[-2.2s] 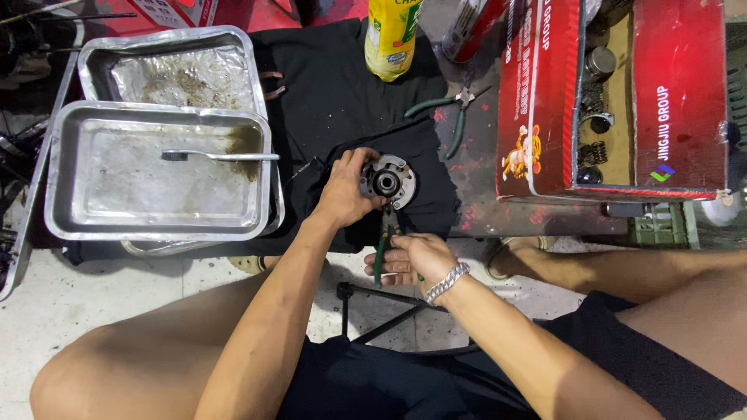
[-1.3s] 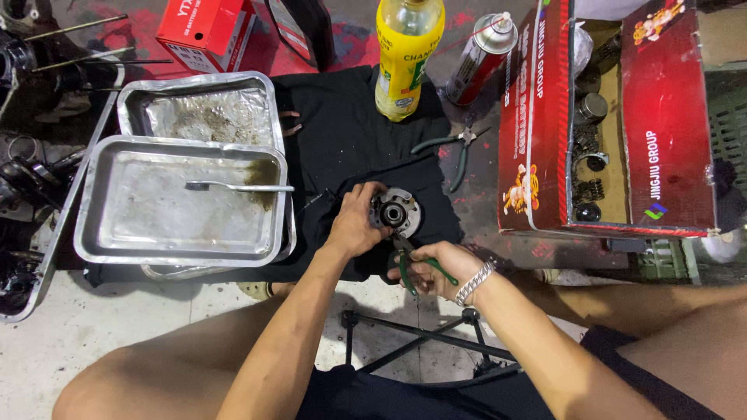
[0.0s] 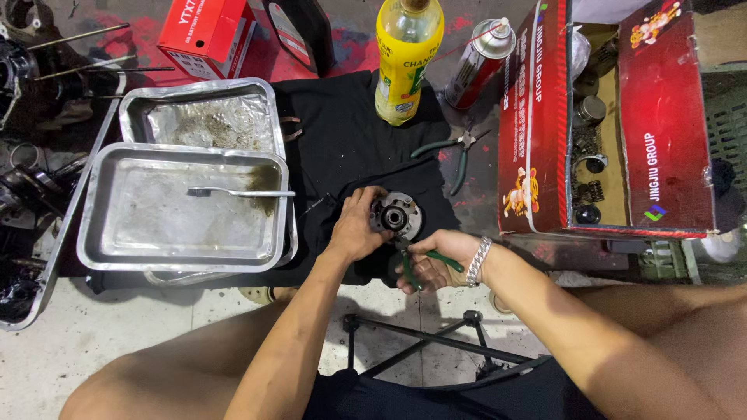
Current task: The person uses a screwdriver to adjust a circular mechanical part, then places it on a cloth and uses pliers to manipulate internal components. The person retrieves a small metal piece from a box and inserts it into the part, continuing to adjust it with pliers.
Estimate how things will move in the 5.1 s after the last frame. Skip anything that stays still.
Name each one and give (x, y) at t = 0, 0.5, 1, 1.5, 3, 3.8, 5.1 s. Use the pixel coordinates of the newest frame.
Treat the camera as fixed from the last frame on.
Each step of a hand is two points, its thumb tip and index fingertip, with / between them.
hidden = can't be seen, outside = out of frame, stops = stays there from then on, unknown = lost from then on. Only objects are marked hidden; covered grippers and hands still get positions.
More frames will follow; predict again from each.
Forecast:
round metal clutch assembly: (396, 217) (396, 216) (396, 216) (397, 214) (404, 213) (404, 212) (420, 233)
green-handled long-nose pliers: (413, 259) (413, 262) (410, 261) (402, 260) (400, 261) (435, 217) (447, 228)
left hand: (389, 238)/(382, 195) (390, 237)/(385, 195) (390, 235)/(386, 193) (389, 233)/(387, 191) (386, 211)/(392, 189) (401, 233)/(389, 187) (405, 269)/(418, 200)
right hand: (411, 247)/(401, 272) (409, 251)/(399, 269) (401, 269)/(406, 276) (393, 271)/(394, 276) (395, 257)/(384, 267) (415, 228)/(429, 228) (424, 243)/(432, 233)

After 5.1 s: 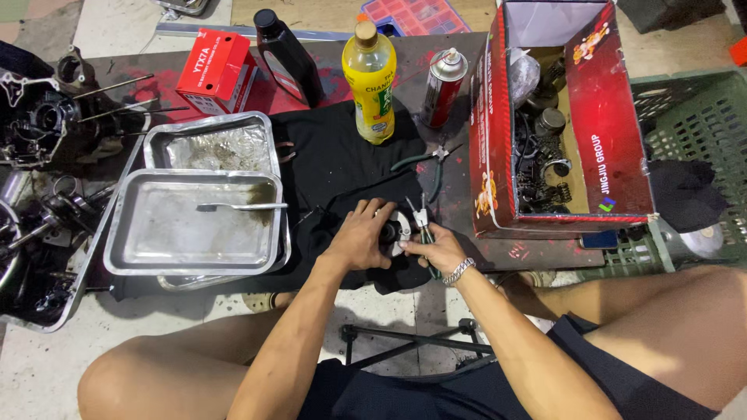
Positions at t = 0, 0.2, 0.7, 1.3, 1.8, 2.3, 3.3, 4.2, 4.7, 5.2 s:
round metal clutch assembly: (393, 232) (393, 230) (397, 227) (399, 217) (393, 225) stops
green-handled long-nose pliers: (424, 231) (419, 231) (425, 227) (434, 229) (424, 232) (438, 227) (404, 262) (401, 271) (408, 256) (400, 260)
left hand: (383, 266)/(391, 203) (387, 262)/(395, 199) (396, 260)/(396, 196) (334, 217)/(338, 187) (333, 242)/(339, 236) (366, 234)/(370, 229) (381, 228)/(384, 223) (380, 231)/(382, 225) (373, 220)/(377, 217) (376, 221)/(381, 218)
right hand: (403, 245)/(411, 237) (399, 249)/(408, 241) (396, 247)/(408, 229) (414, 223)/(418, 228) (408, 231)/(408, 234) (422, 228)/(426, 238) (403, 263)/(398, 274) (401, 268)/(392, 279) (398, 257)/(406, 264) (400, 258)/(396, 269)

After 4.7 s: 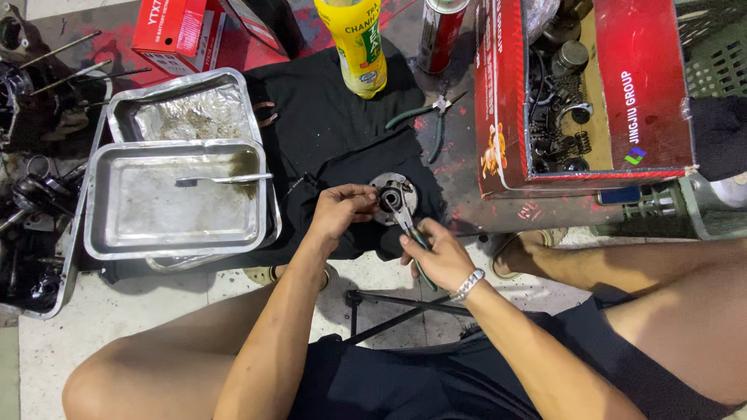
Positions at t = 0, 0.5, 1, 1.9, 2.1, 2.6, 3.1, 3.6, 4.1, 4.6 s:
green-handled long-nose pliers: (411, 236) (403, 240) (400, 243) (404, 240) (410, 248) (404, 250) (402, 249) (411, 248) (405, 251) (399, 250)
left hand: (371, 195)/(375, 191) (374, 197)/(379, 192) (377, 201)/(382, 195) (382, 207)/(386, 198) (375, 201)/(376, 192) (377, 209)/(369, 183) (389, 217)/(367, 181) stops
right hand: (400, 237)/(409, 244) (402, 238)/(398, 250) (403, 239)/(398, 250) (411, 249)/(406, 249) (421, 243)/(400, 259) (415, 245)/(397, 263) (415, 243)/(397, 261) (418, 236)/(405, 255) (414, 247)/(400, 264) (412, 244)/(396, 263)

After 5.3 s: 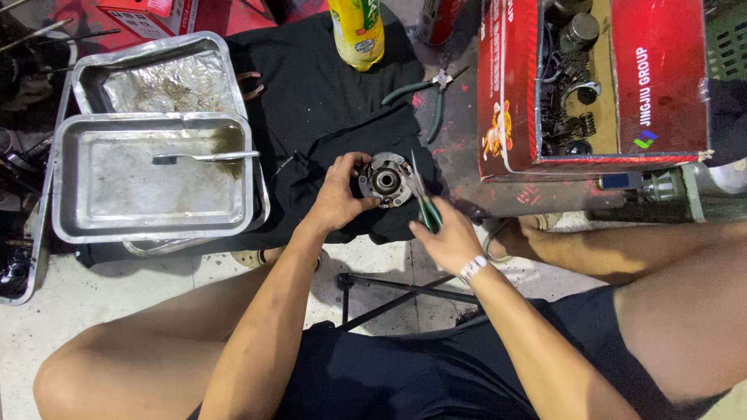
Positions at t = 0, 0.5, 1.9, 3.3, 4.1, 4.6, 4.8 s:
green-handled long-nose pliers: (425, 201) (387, 186) (420, 219) (402, 223) (393, 241) (389, 234) (389, 232)
left hand: (376, 205)/(369, 163) (377, 206)/(367, 162) (374, 201)/(373, 185) stops
right hand: (412, 222)/(429, 198) (388, 207)/(395, 193) (421, 231)/(424, 242) (400, 239)/(401, 242) (392, 246)/(384, 246) (391, 235)/(382, 242) (390, 233)/(382, 238)

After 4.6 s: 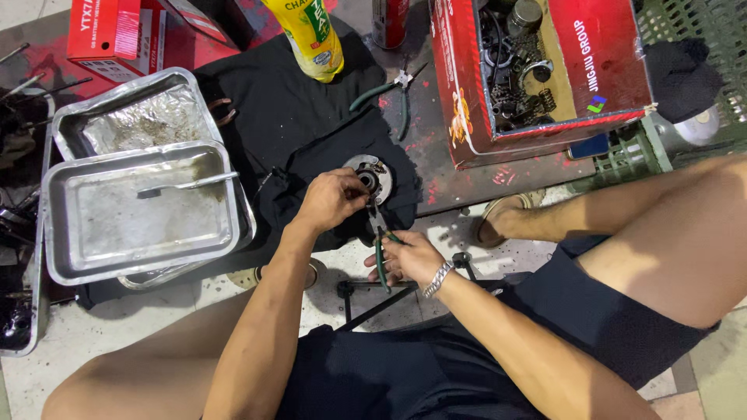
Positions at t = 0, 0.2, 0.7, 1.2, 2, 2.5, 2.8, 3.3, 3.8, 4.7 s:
round metal clutch assembly: (368, 180) (367, 180) (366, 179) (367, 179) (370, 179) (368, 182) (366, 182) (370, 183) (369, 182) (368, 195)
green-handled long-nose pliers: (383, 238) (383, 235) (386, 237) (386, 235) (410, 230) (386, 221) (383, 217) (381, 218) (427, 199) hidden
left hand: (363, 203)/(365, 192) (363, 203)/(365, 192) (363, 204)/(366, 193) (367, 199)/(366, 192) (371, 197)/(369, 189) (370, 216)/(351, 184) (369, 217)/(351, 185) (370, 217)/(352, 186) (383, 215)/(352, 155) (398, 235)/(326, 158)
right hand: (385, 238)/(377, 246) (384, 236)/(377, 243) (374, 244)/(377, 244) (374, 238)/(375, 241) (409, 244)/(418, 241) (392, 239)/(401, 237) (392, 240)/(399, 240) (387, 239)/(395, 232) (417, 215)/(430, 206) (410, 176)/(372, 182)

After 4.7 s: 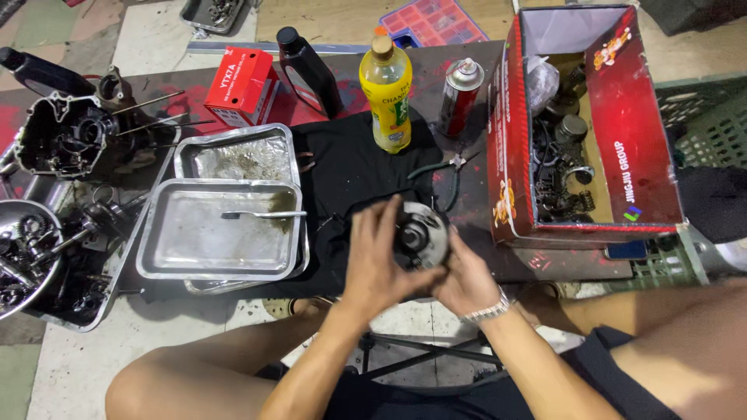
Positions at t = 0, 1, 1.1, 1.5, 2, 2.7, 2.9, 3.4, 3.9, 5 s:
round metal clutch assembly: (417, 237) (441, 256) (438, 265) (435, 277) (432, 278) (444, 267) (436, 267) (407, 253) (381, 249) (394, 259)
left hand: (439, 273)/(393, 200) (425, 291)/(404, 259) (434, 301)/(407, 273) (444, 315)/(414, 288) (442, 312)/(405, 292) (373, 243)/(381, 268) (373, 241)/(379, 251) (390, 235)/(396, 220) (347, 226)/(392, 216) (362, 230)/(409, 230)
right hand: (453, 229)/(418, 229) (482, 242)/(440, 244) (471, 247)/(429, 261) (449, 255)/(432, 272) (449, 252)/(429, 271) (461, 239)/(436, 261) (464, 238)/(432, 252) (411, 275)/(423, 251) (415, 266)/(418, 252) (423, 253)/(427, 250)

